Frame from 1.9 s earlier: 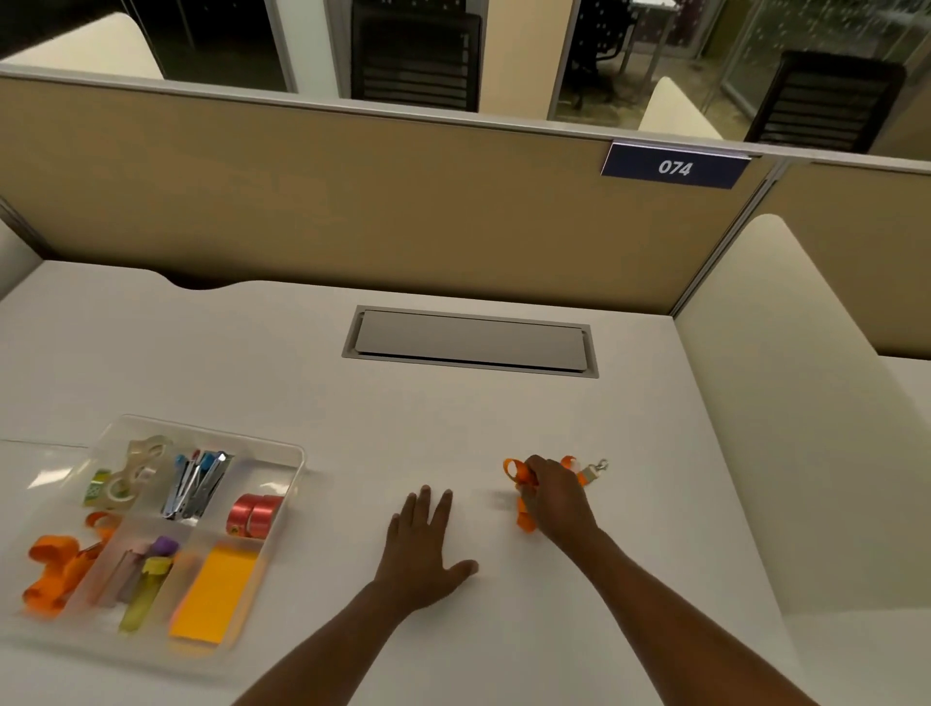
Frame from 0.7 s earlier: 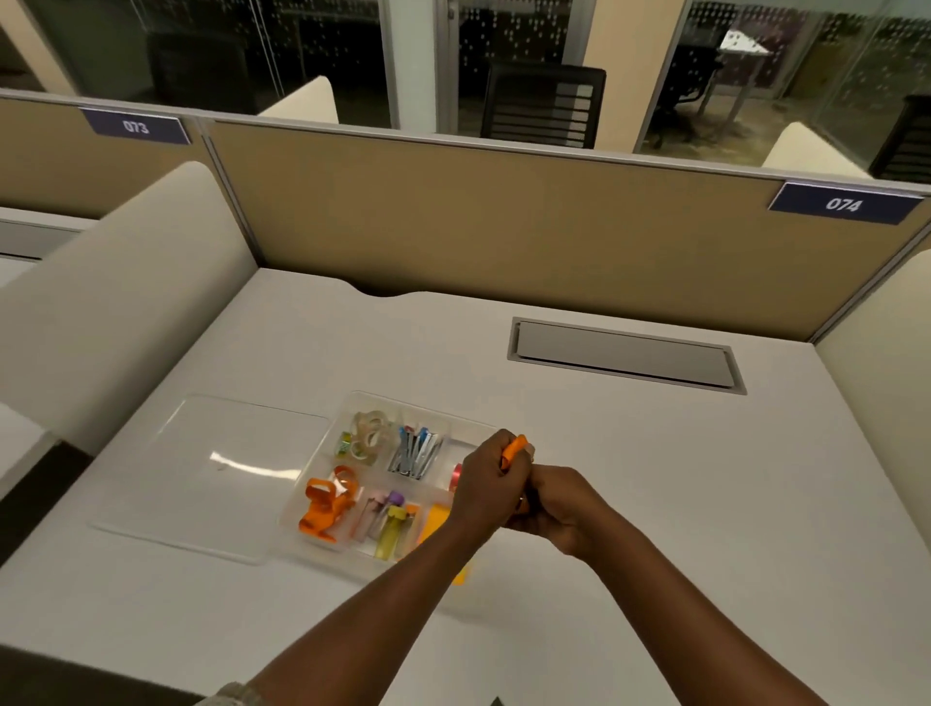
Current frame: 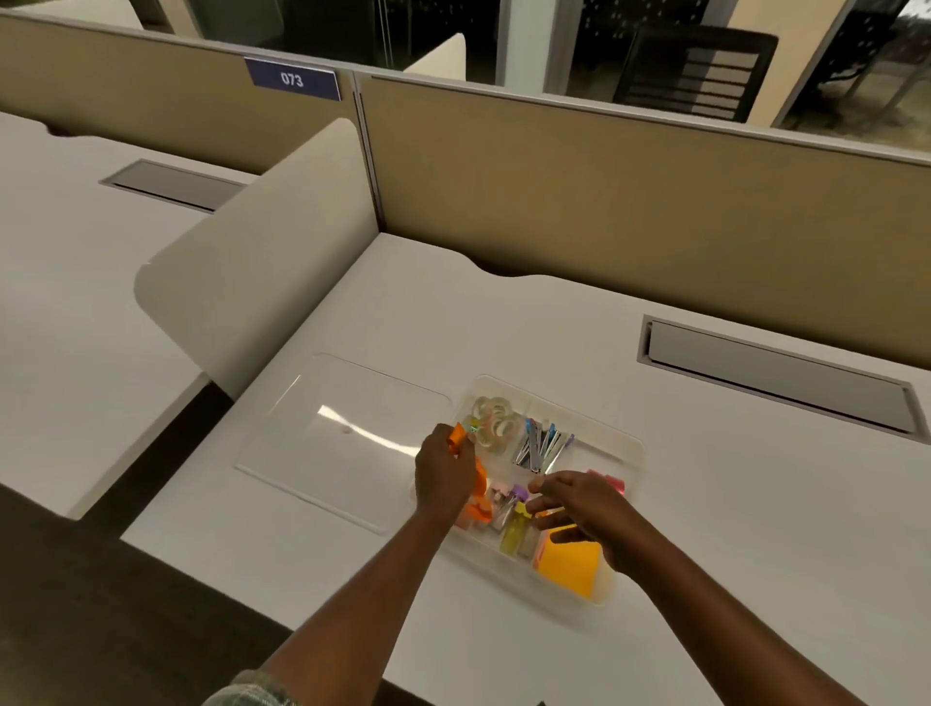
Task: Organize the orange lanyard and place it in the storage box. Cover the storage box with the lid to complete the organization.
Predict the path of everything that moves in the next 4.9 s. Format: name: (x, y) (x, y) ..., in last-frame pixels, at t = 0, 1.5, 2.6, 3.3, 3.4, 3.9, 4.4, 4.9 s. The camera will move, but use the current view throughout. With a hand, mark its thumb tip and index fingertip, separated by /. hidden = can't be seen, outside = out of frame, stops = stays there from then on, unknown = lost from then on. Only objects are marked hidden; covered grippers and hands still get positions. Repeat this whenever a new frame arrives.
orange lanyard: (468, 469) (463, 467) (571, 503) stops
clear compartment storage box: (535, 492) (536, 493) (634, 501) (634, 499) (634, 501) stops
clear plastic lid: (346, 437) (346, 437) (346, 437) (353, 441) (376, 438) (589, 328) (735, 392) (639, 480)
left hand: (466, 437)/(464, 444) (461, 464)/(439, 449) (504, 466)/(484, 453) (429, 467)/(434, 458) (443, 476)/(453, 462) (620, 391)/(623, 379) (725, 367)/(722, 343) (580, 444)/(576, 416)
right hand: (539, 480)/(529, 489) (600, 497)/(638, 467) (749, 529)/(761, 506) (723, 539)/(752, 505) (718, 537)/(751, 503) (730, 481)/(761, 450) (867, 456)/(859, 457) (775, 535)/(768, 527)

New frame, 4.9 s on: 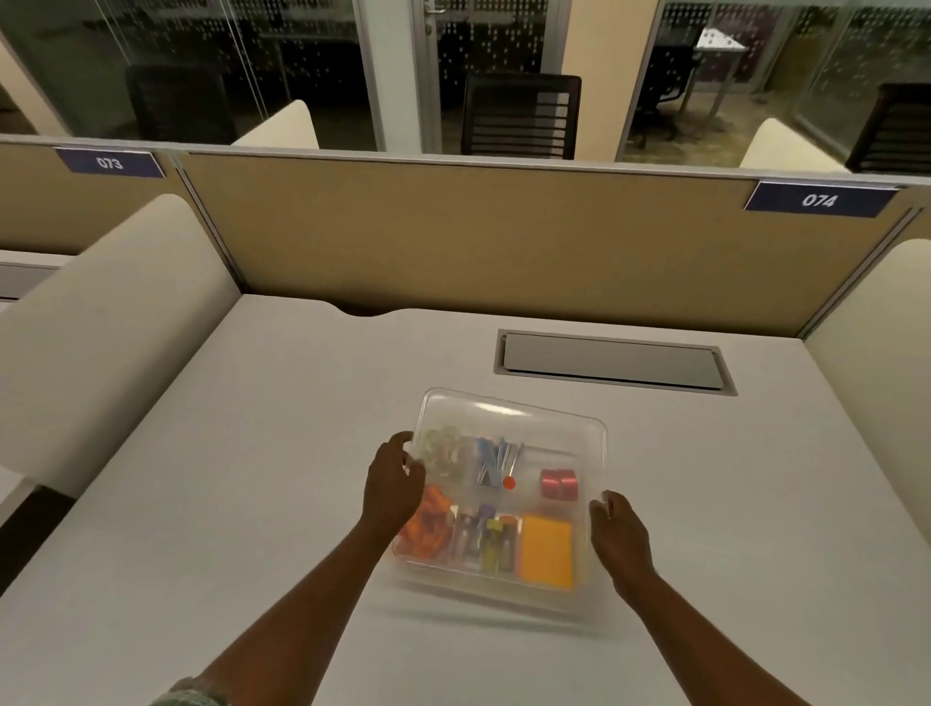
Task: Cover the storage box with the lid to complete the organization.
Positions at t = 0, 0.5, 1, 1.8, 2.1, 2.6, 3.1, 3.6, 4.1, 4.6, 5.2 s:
clear compartment storage box: (498, 517) (498, 517) (498, 517) (498, 517) (498, 517) (498, 517) (498, 517) (498, 517) (498, 517) (495, 511) (444, 493)
clear plastic lid: (508, 483) (493, 485) (493, 485) (494, 481) (494, 483) (492, 477) (491, 485) (490, 485) (491, 483) (487, 480) (428, 469)
left hand: (416, 464)/(412, 438) (414, 472)/(404, 445) (405, 469)/(405, 473) (478, 423)/(459, 399) (490, 435)/(470, 408) (464, 485)/(434, 434) (466, 530)/(430, 468) (486, 539)/(454, 482) (465, 459)/(436, 406) (465, 467)/(440, 418) (411, 501)/(392, 445)
right hand: (596, 506)/(597, 500) (587, 501)/(581, 492) (588, 495)/(583, 492) (521, 425)/(537, 400) (509, 439)/(522, 409) (531, 479)/(558, 440) (527, 528)/(561, 479) (492, 546)/(529, 495) (516, 470)/(551, 424) (548, 471)/(586, 442) (488, 490)/(529, 461)

